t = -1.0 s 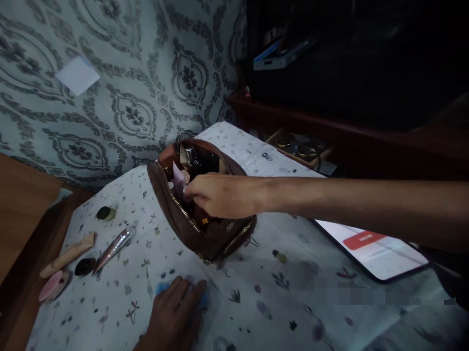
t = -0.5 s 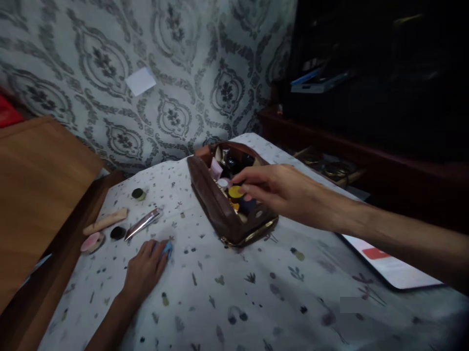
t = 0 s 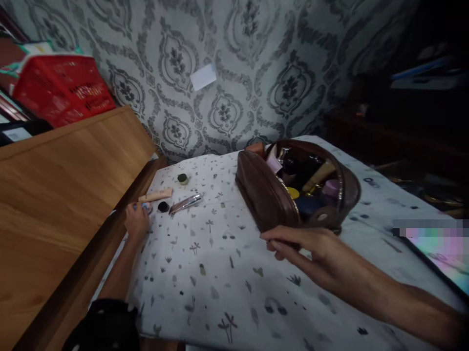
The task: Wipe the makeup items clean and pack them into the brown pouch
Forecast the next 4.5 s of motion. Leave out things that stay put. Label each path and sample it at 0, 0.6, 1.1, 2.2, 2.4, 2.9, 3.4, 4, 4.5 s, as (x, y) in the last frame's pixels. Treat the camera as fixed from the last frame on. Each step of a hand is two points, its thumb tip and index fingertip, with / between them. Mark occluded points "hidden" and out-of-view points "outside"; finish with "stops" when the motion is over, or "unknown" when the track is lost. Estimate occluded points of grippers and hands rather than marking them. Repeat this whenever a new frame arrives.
blue wiping cloth: (145, 207) (145, 205) (150, 215) (211, 237) (212, 235) (221, 217) (249, 200) (279, 181) (277, 178)
round pink compact: hidden hidden hidden (214, 237) (212, 227) (225, 230) (221, 234) (210, 251) (268, 239)
left hand: (144, 207)/(142, 203) (149, 205)/(144, 204) (156, 217)/(150, 218) (227, 209)/(219, 217) (219, 201)/(221, 208) (231, 205)/(228, 210) unknown
right hand: (269, 243)/(261, 243) (228, 250)/(221, 251) (229, 250)/(224, 251) (226, 253)/(222, 223) (242, 238)/(227, 212) (234, 251)/(233, 209) (235, 256)/(236, 218) (224, 260)/(217, 222) (290, 242)/(285, 180)

